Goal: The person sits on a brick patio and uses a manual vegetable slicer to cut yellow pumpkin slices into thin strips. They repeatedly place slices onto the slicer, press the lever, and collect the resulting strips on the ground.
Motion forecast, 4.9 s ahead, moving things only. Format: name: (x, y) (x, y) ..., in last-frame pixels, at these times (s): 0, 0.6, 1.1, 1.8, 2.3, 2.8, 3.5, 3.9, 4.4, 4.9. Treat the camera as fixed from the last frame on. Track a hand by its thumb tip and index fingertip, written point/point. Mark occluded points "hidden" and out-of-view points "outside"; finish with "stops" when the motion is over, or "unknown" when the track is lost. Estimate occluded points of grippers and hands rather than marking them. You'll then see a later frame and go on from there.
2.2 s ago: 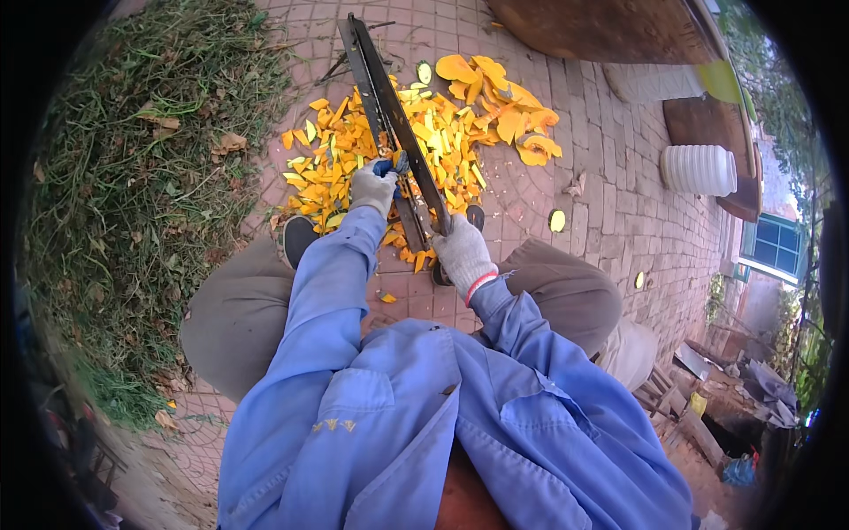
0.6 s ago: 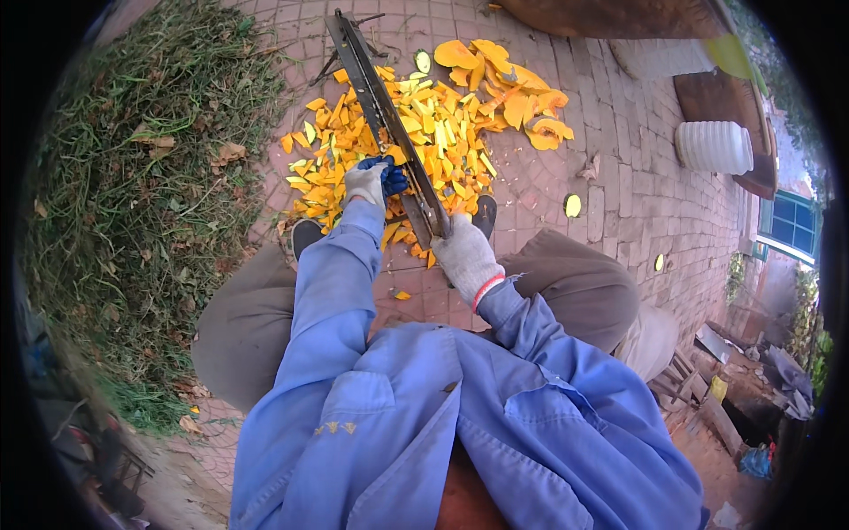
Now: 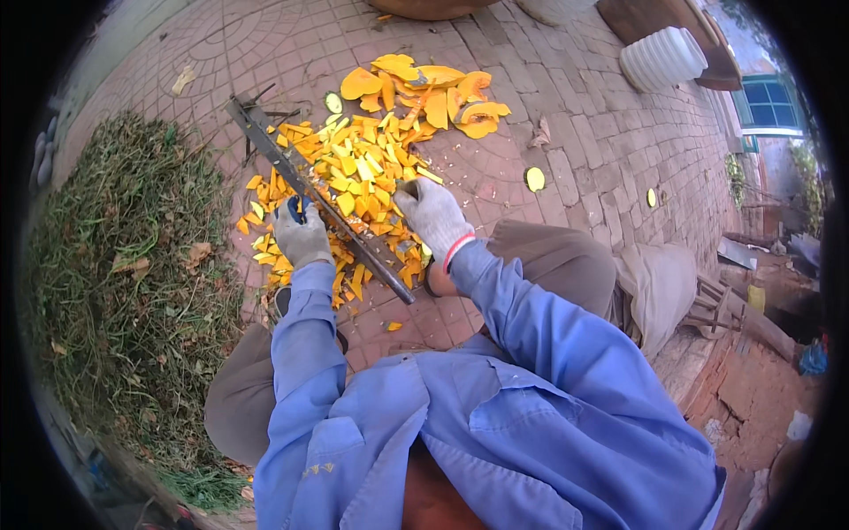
long metal lever slicer: (316, 196) (316, 196) (316, 196) (316, 196) (316, 196) (316, 196) (316, 196) (316, 196) (303, 181) (306, 178)
round pale yellow squash slice: (535, 179) (535, 179) (533, 183) (400, 228) (436, 316) (350, 243) (329, 279) (319, 247) (320, 223) (322, 211)
left hand: (311, 207)/(300, 202) (370, 212)/(361, 197) (371, 221)/(363, 203) (385, 216)/(374, 195) (417, 304)/(413, 288) (338, 251)/(335, 249) (318, 290)/(313, 290) (312, 254)/(310, 252) (308, 230)/(307, 224) (311, 216)/(306, 212)
right hand: (401, 196)/(409, 198) (519, 188)/(531, 189) (525, 188)/(541, 181) (398, 225)/(403, 208) (435, 309)/(431, 282) (556, 148)/(552, 147) (450, 214)/(456, 213) (440, 187)/(445, 179) (372, 265)/(385, 272) (377, 265)/(393, 270)

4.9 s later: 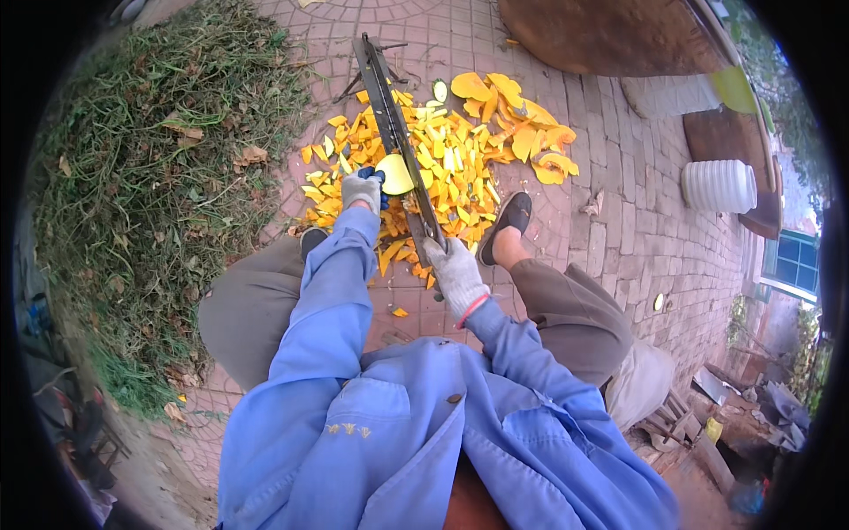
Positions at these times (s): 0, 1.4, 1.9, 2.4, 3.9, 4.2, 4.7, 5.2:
long metal lever slicer: (402, 136) (404, 136) (403, 140) (402, 144) (379, 156) (379, 156) (392, 134) (402, 135)
flat curved orange pumpkin slice: hidden hidden hidden hidden (506, 136) (479, 161) (405, 199) (380, 194)
left hand: (381, 173)/(376, 168) (398, 179)/(394, 181) (396, 180)/(392, 187) (396, 187)/(401, 182) (449, 225)/(453, 209) (456, 216)/(450, 186) (394, 220)/(396, 218) (379, 212)/(380, 215)
right hand: (429, 243)/(437, 255) (440, 239)/(449, 257) (432, 243)/(440, 256) (431, 260)/(443, 258) (471, 158)/(475, 158) (463, 203)/(455, 182) (436, 232)/(443, 234) (435, 229)/(437, 237)

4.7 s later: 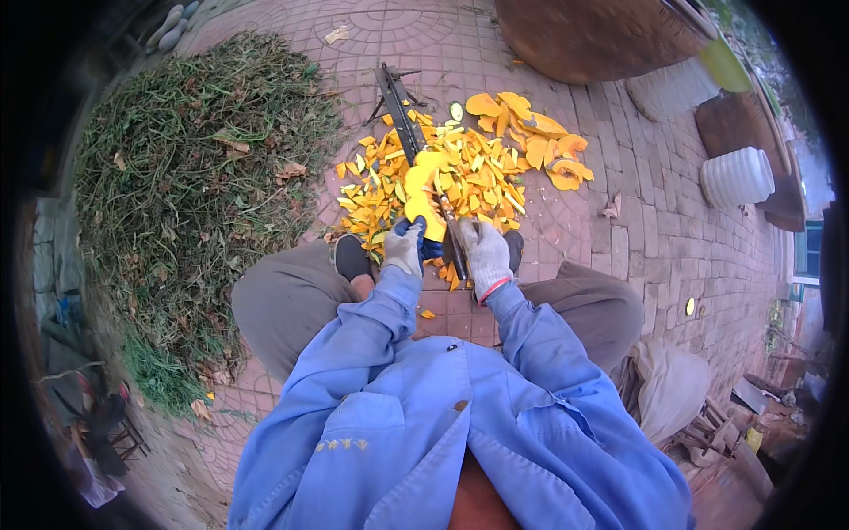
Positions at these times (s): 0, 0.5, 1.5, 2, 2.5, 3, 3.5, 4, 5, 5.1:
left hand: (418, 219)/(420, 218) (407, 218)/(407, 221) (410, 211)/(406, 210) (410, 188)/(408, 188) (409, 193)/(410, 188) (410, 185)/(407, 180) stops
right hand: (455, 228)/(463, 232) (453, 224)/(456, 233) (459, 244)/(463, 253) (452, 246)/(461, 254) (453, 245)/(464, 254) (450, 250)/(457, 254) (455, 252)/(462, 253) stops

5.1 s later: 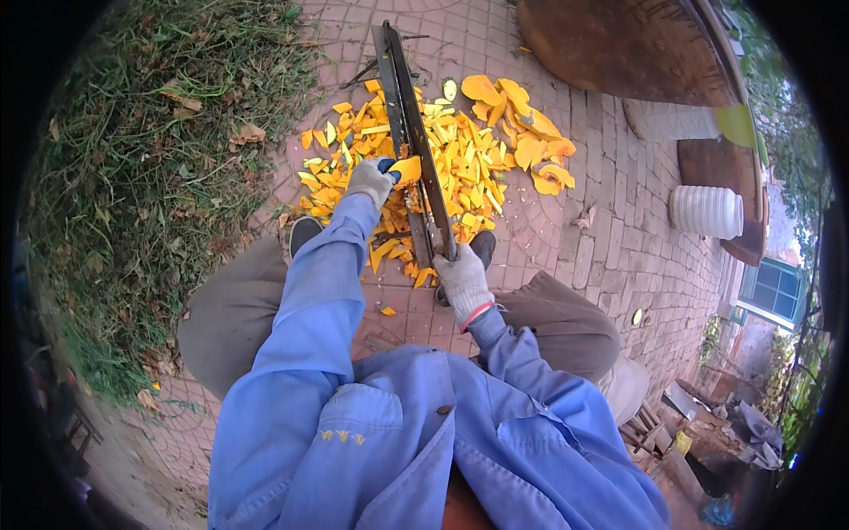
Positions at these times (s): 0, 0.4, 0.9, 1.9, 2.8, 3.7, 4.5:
long metal lever slicer: (418, 132) (421, 131) (419, 131) (418, 135) (423, 137) (414, 151) (414, 130)
left hand: (391, 174)/(388, 163) (394, 177)/(392, 165) (398, 174)/(394, 165) (407, 176)/(404, 167) (411, 179)/(405, 175) (392, 162)/(387, 155) (439, 169)/(441, 153)
right hand: (435, 256)/(444, 254) (444, 257)/(454, 257) (442, 257)/(452, 256) (435, 258)/(444, 257) (446, 258)/(457, 255) (441, 234)/(444, 241) (535, 173)/(541, 183)

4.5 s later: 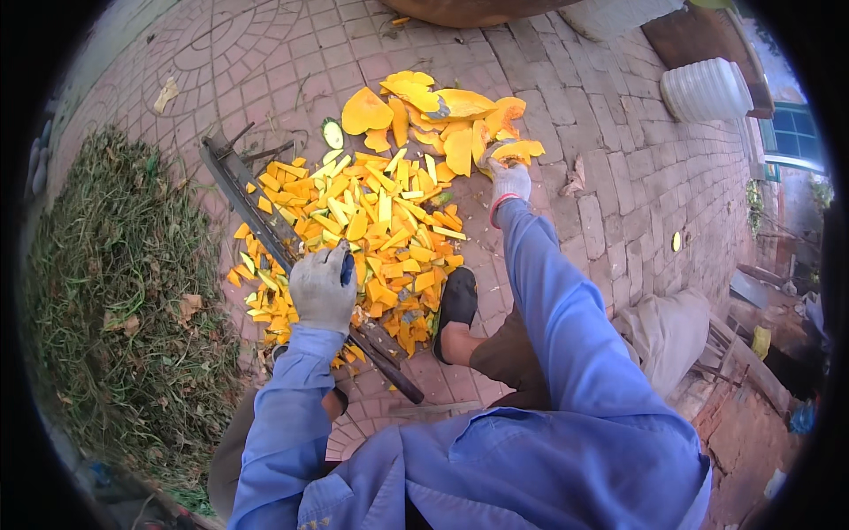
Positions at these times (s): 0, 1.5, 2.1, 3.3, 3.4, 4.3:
long metal lever slicer: (289, 258) (289, 258) (301, 240) (313, 231) (307, 231) (307, 240)
thick pumpkin wedge with gray-green rind: (512, 151) (379, 363) (306, 340) (329, 291) (325, 292) (322, 286)
left hand: (350, 266)/(341, 246) (393, 338)/(383, 324) (324, 326)/(328, 323) (344, 298)/(341, 291) (344, 298)/(340, 291) (321, 292)/(316, 278)
right hand: (487, 161)/(502, 166) (393, 373)/(394, 334) (381, 347)/(389, 333) (393, 337)/(407, 333) (393, 336)/(407, 331) (396, 350)/(420, 348)

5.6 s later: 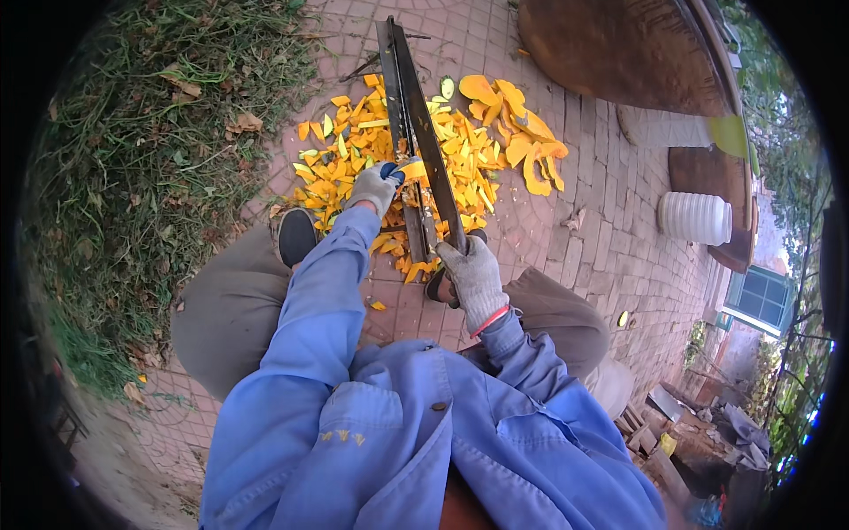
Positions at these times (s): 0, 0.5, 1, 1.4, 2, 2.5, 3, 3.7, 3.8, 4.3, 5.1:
left hand: (393, 178)/(389, 169) (407, 170)/(397, 166) (405, 172)/(386, 146) (405, 180)/(397, 173) (406, 173)/(404, 164) (409, 173)/(407, 165) (413, 172)/(412, 164) (413, 172)/(408, 161) (417, 170)/(411, 161) (404, 168)/(406, 156) (404, 170)/(404, 157)
right hand: (441, 246)/(452, 252) (437, 251)/(450, 253) (448, 248)/(461, 254) (440, 248)/(452, 255) (435, 250)/(447, 252) (438, 251)/(451, 254) (452, 247)/(467, 252) (444, 249)/(460, 251) (454, 248)/(469, 251) (428, 248)/(439, 249) (421, 252)/(432, 254)

